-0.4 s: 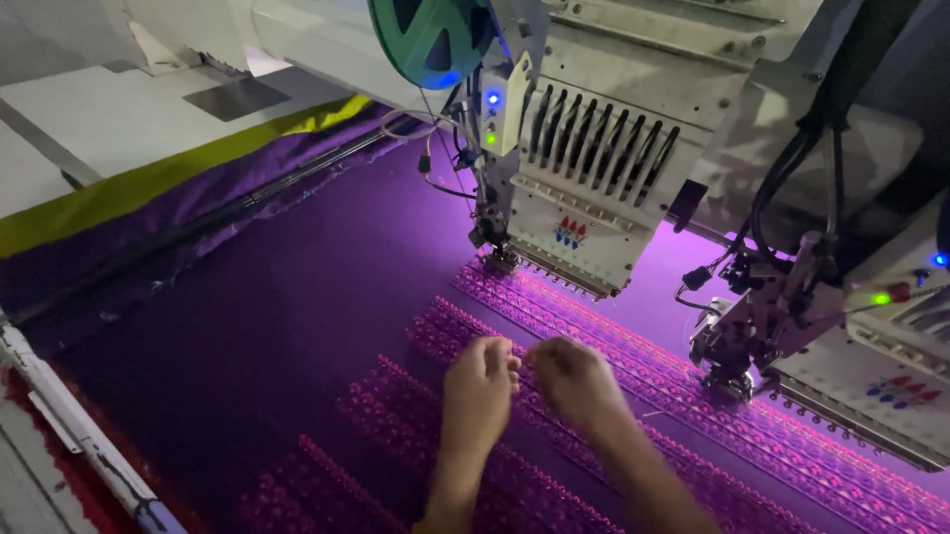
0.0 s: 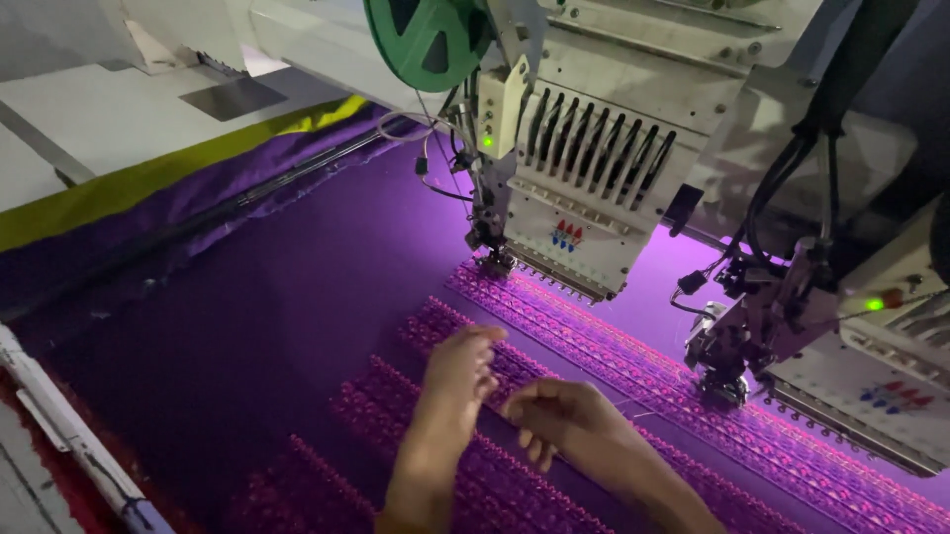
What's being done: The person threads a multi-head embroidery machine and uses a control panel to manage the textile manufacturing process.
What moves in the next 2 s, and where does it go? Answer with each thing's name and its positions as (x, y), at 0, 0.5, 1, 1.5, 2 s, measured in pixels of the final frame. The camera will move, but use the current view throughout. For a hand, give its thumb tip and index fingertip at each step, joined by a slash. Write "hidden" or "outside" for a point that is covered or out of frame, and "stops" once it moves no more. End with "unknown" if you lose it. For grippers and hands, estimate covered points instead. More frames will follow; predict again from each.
thin pink thread: (497, 389) (488, 380) (573, 382) (600, 403) (553, 378)
left hand: (498, 343)/(507, 337) (474, 336)/(500, 334) (564, 382)/(589, 390) (574, 413)/(592, 416) (569, 385)/(586, 377)
right hand: (512, 419)/(499, 428) (618, 435)/(613, 441) (637, 425)/(631, 413) (625, 407)/(619, 406) (558, 390)/(546, 373)

